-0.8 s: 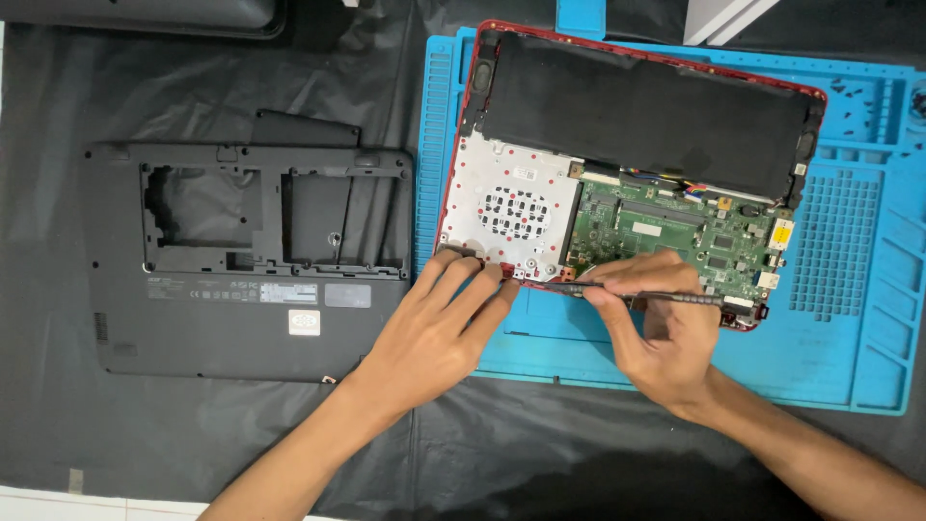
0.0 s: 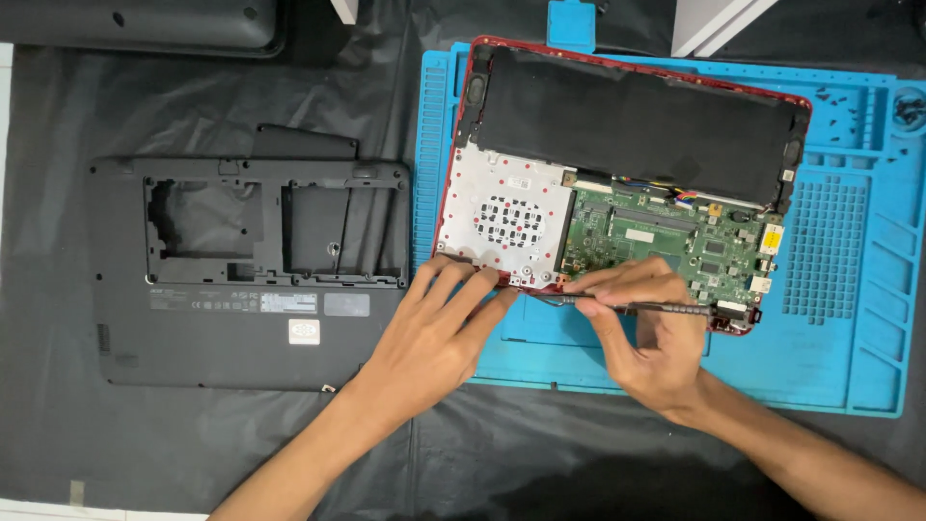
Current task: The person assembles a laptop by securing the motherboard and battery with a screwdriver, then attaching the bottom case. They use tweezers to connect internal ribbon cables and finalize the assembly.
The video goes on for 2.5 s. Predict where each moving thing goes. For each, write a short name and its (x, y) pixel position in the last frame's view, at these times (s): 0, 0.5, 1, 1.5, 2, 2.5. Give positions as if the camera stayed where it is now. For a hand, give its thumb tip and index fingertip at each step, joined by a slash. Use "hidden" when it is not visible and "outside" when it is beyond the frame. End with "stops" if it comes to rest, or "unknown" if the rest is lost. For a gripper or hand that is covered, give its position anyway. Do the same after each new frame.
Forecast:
slim gray precision screwdriver: (622, 302) (622, 297) (613, 317) (610, 318) (690, 244) (621, 262)
left hand: (482, 324)/(507, 288) (482, 328)/(507, 289) (488, 328)/(508, 287) (483, 320)/(516, 289) (481, 322)/(520, 290) (502, 340)/(528, 292)
right hand: (582, 305)/(608, 296) (587, 299)/(616, 289) (574, 312)/(599, 307) (574, 314)/(587, 308) (653, 265)/(638, 248) (611, 282)/(602, 255)

